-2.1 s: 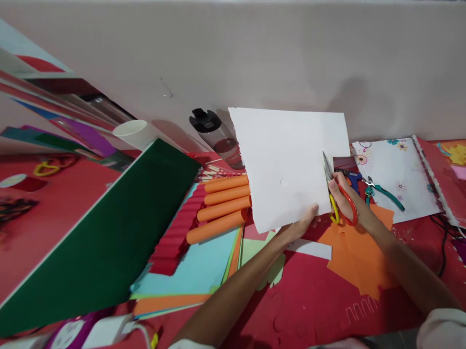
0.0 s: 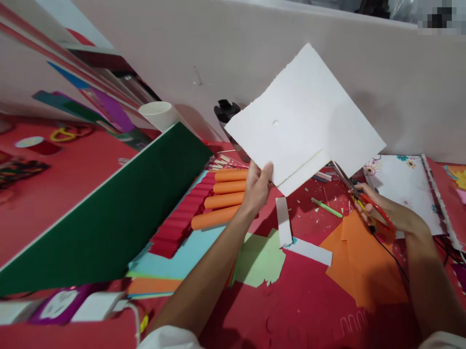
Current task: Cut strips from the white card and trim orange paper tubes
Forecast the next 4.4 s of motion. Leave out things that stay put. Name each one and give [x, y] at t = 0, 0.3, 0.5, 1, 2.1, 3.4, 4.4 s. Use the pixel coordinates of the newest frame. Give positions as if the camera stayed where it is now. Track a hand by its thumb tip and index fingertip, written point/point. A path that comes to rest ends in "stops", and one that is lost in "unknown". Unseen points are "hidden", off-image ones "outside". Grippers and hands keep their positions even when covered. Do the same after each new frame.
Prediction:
large white card: [303, 124] [301, 131] [303, 136] [301, 136] [297, 131] [297, 132] [300, 129]
red and yellow scissors: hidden [352, 195] [350, 198] [344, 197] stops
left hand: [271, 162]/[269, 158] [271, 163]/[269, 152] [274, 163]/[270, 152] [271, 161]/[269, 151] [283, 166]/[281, 165] [285, 167]/[281, 162] [296, 178]/[289, 167]

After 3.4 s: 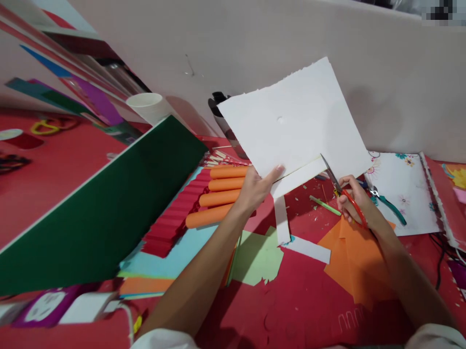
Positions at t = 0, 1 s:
left hand: [284, 164]/[280, 158] [295, 175]/[288, 164]

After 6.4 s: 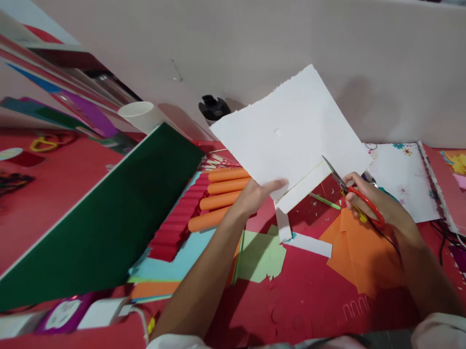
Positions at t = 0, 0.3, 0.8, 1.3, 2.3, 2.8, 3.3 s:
left hand: [286, 180]/[277, 161] [291, 178]/[282, 160] [282, 171]/[276, 158] [289, 174]/[282, 160] stops

